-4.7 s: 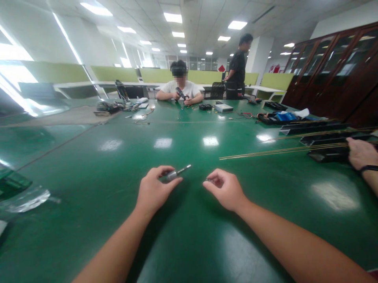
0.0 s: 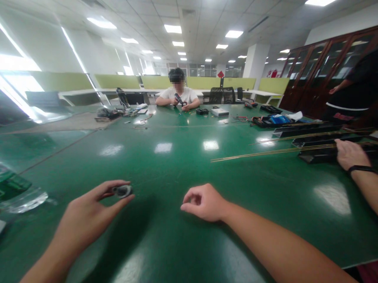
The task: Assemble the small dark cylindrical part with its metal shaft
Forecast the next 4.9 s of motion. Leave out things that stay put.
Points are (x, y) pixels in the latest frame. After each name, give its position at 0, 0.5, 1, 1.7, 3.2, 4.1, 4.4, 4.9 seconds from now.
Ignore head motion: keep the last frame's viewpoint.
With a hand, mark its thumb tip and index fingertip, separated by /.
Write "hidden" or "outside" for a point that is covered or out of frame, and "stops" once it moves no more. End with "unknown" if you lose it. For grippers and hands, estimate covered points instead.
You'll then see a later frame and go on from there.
small dark cylindrical part with metal shaft: (122, 191) (179, 190) (177, 185) (181, 189) (180, 192) stops
left hand: (131, 193)/(126, 185) (189, 198)/(188, 189) (187, 194)/(186, 188) (185, 195)/(188, 187) (184, 197)/(184, 191) (183, 197)/(183, 192) stops
right hand: (182, 209)/(184, 206) (192, 204)/(192, 198) (191, 207)/(190, 200) (192, 198)/(188, 189) (188, 198)/(187, 195) (190, 198)/(190, 195) stops

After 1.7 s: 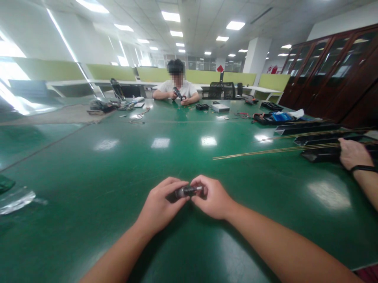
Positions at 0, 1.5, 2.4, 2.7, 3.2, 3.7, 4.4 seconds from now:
left hand: (188, 195)/(191, 186) (186, 197)/(187, 191) (185, 197)/(186, 191) (184, 196)/(185, 191) (183, 196)/(184, 190) (182, 195)/(183, 188) (180, 194)/(181, 187)

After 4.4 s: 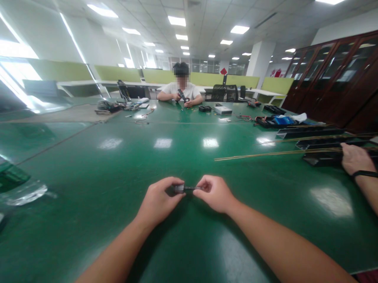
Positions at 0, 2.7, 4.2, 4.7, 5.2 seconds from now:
left hand: (182, 193)/(183, 185) (147, 210)/(151, 198) unknown
right hand: (195, 193)/(197, 190) (185, 206)/(188, 202) (185, 221)/(184, 211) (185, 221)/(184, 212) (187, 216)/(189, 209)

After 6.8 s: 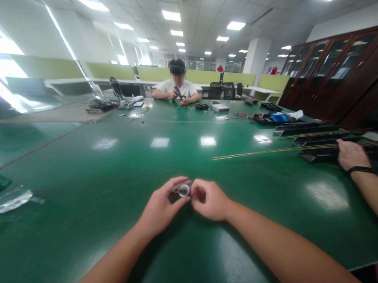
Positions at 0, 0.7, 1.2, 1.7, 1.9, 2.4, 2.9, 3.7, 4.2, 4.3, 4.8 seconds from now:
right hand: (195, 203)/(194, 200) (196, 195)/(193, 188) (196, 196)/(191, 186) (195, 194)/(193, 187) (194, 195)/(192, 188) (194, 195)/(193, 192) (194, 194)/(194, 193) (194, 194)/(194, 193) (194, 193)/(195, 192) stops

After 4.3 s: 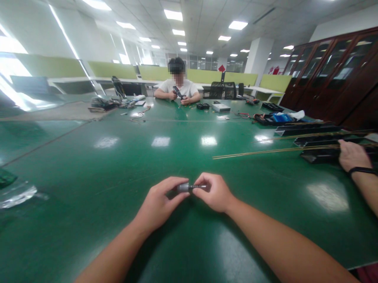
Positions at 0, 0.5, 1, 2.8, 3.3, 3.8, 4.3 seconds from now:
small dark cylindrical part with metal shaft: (186, 187) (184, 186) (183, 184) (117, 181) hidden hidden hidden
left hand: (187, 193)/(188, 183) (185, 191)/(186, 181) (183, 190)/(184, 180) (129, 184)/(121, 179) unknown
right hand: (195, 191)/(195, 189) (196, 189)/(197, 188) (195, 188)/(197, 187) (192, 187)/(195, 192) (180, 201)/(184, 204) (173, 204)/(177, 207) (173, 216)/(177, 212)

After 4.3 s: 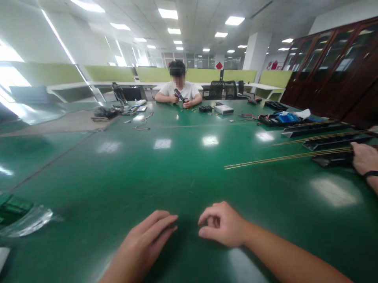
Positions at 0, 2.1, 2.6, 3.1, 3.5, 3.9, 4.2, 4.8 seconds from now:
small dark cylindrical part with metal shaft: hidden hidden hidden (115, 215) (191, 202) (195, 208) (198, 211) (199, 212)
right hand: (197, 237)/(199, 230) (195, 241)/(200, 236) (195, 240)/(200, 236) (200, 229)/(203, 226) (213, 211)/(210, 201) (209, 218)/(204, 198) (207, 223)/(203, 209) (210, 222)/(204, 209)

